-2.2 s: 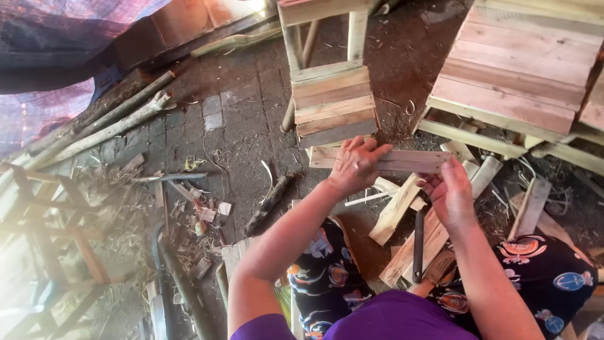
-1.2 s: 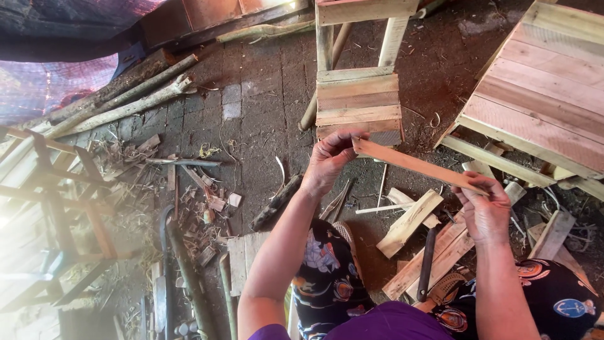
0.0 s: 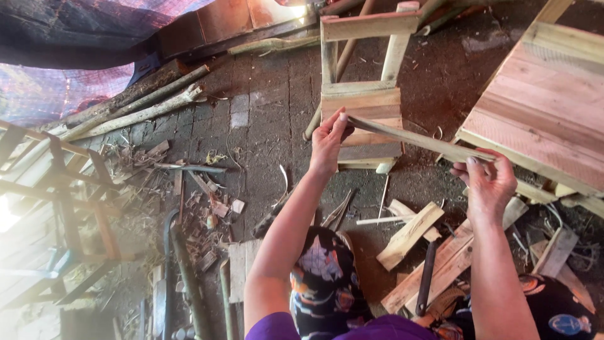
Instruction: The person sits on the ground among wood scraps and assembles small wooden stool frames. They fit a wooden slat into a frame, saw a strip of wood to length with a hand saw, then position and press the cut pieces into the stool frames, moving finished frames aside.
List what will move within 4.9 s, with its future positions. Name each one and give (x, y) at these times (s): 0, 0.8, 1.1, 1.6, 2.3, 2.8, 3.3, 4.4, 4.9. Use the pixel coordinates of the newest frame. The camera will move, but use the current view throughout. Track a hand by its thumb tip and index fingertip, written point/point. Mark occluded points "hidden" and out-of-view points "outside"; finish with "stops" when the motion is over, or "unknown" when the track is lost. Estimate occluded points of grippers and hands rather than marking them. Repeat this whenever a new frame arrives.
flat wooden slat with nail holes: (420, 141) (380, 71) (376, 64) stops
left hand: (343, 118)/(345, 109) (320, 75)/(318, 68) (316, 68)/(313, 63) (318, 75)/(314, 63) (324, 73)/(315, 59) (326, 74)/(317, 61) stops
right hand: (468, 161)/(478, 151) (428, 75)/(433, 70) (424, 69)/(427, 65) (426, 65)/(431, 62) (428, 64)/(432, 60) (429, 61)/(434, 57) (428, 64)/(431, 60) (421, 57)/(430, 49) (421, 56)/(430, 53)

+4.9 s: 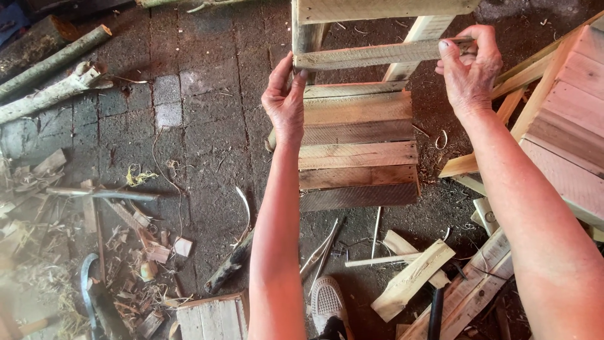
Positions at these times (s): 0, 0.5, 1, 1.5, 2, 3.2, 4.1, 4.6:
flat wooden slat with nail holes: (382, 54) (431, 118) (531, 257) (578, 335) (466, 332) (364, 226) (384, 237) (433, 249)
left hand: (306, 74)/(290, 54) (358, 123)/(311, 91) outside outside (512, 300)/(503, 306) (394, 182)/(388, 212) (432, 195)/(417, 214) (493, 217)/(477, 222)
right hand: (444, 41)/(459, 36) (506, 116)/(523, 122) outside (550, 302)/(545, 292) (425, 324)/(418, 304) outside outside outside

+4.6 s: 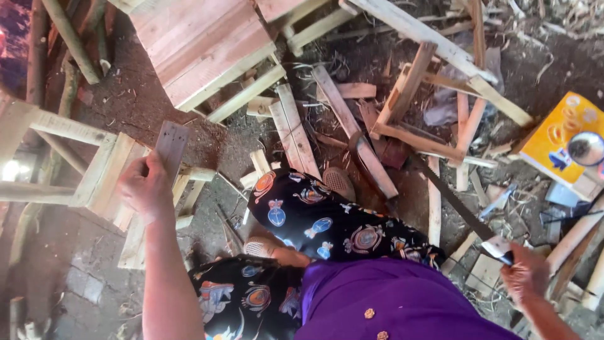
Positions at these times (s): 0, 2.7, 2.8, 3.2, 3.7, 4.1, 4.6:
flat wooden slat with nail holes: (153, 195) (141, 186) (141, 189) (146, 178) (154, 166) (173, 142) (171, 178)
hand saw: (464, 212) (393, 198) (393, 198) (393, 198) (393, 198) (393, 198) (377, 184)
pale wooden pole with crosspiece: (425, 36) hidden (476, 72) (485, 81) (476, 44) (428, 95) (428, 95)
left hand: (151, 154)/(157, 162) (130, 155)/(141, 173) (132, 154)/(139, 163) (144, 141)/(152, 151) (156, 132)/(163, 138) (174, 114)/(177, 122) (169, 145)/(175, 151)

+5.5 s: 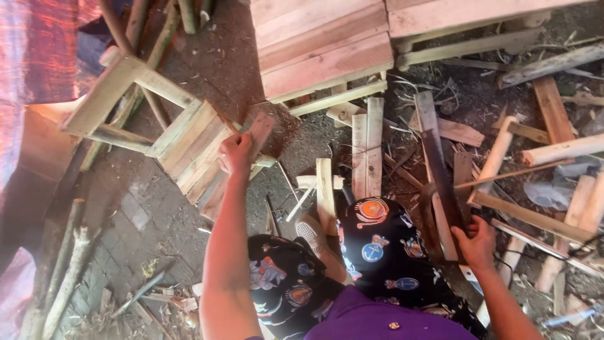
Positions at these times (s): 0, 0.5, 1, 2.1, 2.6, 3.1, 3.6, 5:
flat wooden slat with nail holes: (238, 165) (242, 144) (248, 133) (251, 113) (248, 113) (247, 113) (248, 110) (250, 108)
hand saw: (451, 212) (442, 217) (440, 176) (264, 94) (256, 94) (257, 91) (260, 89) (263, 88)
left hand: (243, 135)/(247, 146) (244, 111)/(249, 125) (249, 102)/(253, 109) (260, 84)/(263, 86) (257, 85)/(258, 87) (255, 88)/(257, 88) (256, 86)/(260, 86) (258, 86)/(262, 84)
right hand: (455, 229)/(473, 217) (461, 271)/(470, 247) (479, 266)/(488, 223) (313, 143)/(298, 121) (305, 139)/(287, 117) (308, 138)/(290, 116) (309, 139)/(293, 116) (312, 139)/(297, 118)

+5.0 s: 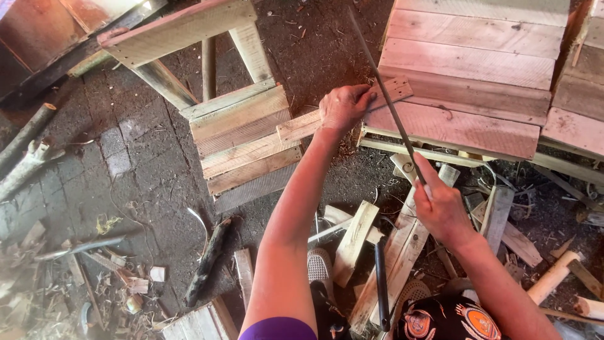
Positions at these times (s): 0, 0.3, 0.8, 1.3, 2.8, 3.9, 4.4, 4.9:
flat wooden slat with nail holes: (344, 110) (345, 110) (342, 112) (408, 201) (430, 134) (495, 127) (493, 140) (486, 138)
hand saw: (390, 104) (381, 86) (422, 101) (566, 217) (534, 134) outside (567, 149) (569, 150)
left hand: (370, 93)/(369, 91) (370, 92)/(370, 89) (363, 90)/(359, 85) (434, 196)/(431, 190) (461, 137)/(451, 121) (522, 150)/(531, 125) (513, 159)/(520, 135) (521, 141)/(514, 133)
right hand: (419, 184)/(413, 153) (410, 165)/(402, 130) (436, 175)/(439, 141) (535, 313)/(566, 290) (515, 235)/(539, 207) (575, 276)/outside (530, 245)/(559, 220) (530, 237)/(558, 210)

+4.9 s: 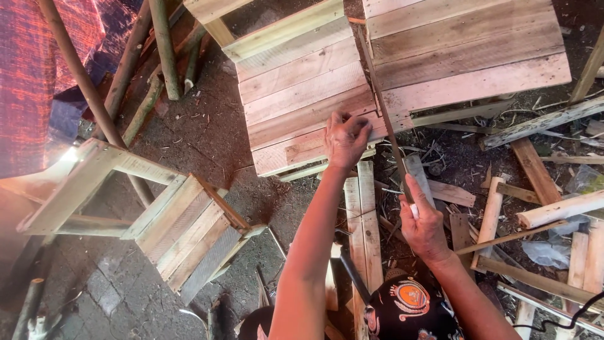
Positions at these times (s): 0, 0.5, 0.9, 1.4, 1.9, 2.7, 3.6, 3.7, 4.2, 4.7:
hand saw: (388, 126) (389, 128) (388, 131) (387, 129) (393, 137) (387, 115) (394, 141) (393, 140) (389, 130) (393, 140)
left hand: (372, 127)/(365, 123) (368, 125)/(363, 124) (365, 124)/(358, 125) (366, 125)/(359, 127) (366, 123)/(360, 128) (367, 124)/(360, 127) (363, 124)/(358, 127) (364, 125)/(357, 127) (260, 136)/(258, 138) (257, 146)/(257, 151)
right hand: (403, 202)/(406, 173) (405, 202)/(409, 170) (408, 205)/(409, 175) (409, 208)/(411, 177) (416, 216)/(418, 186) (408, 191)/(409, 160) (418, 221)/(420, 189) (418, 218)/(418, 186) (415, 223)/(416, 192) (417, 218)/(418, 188)

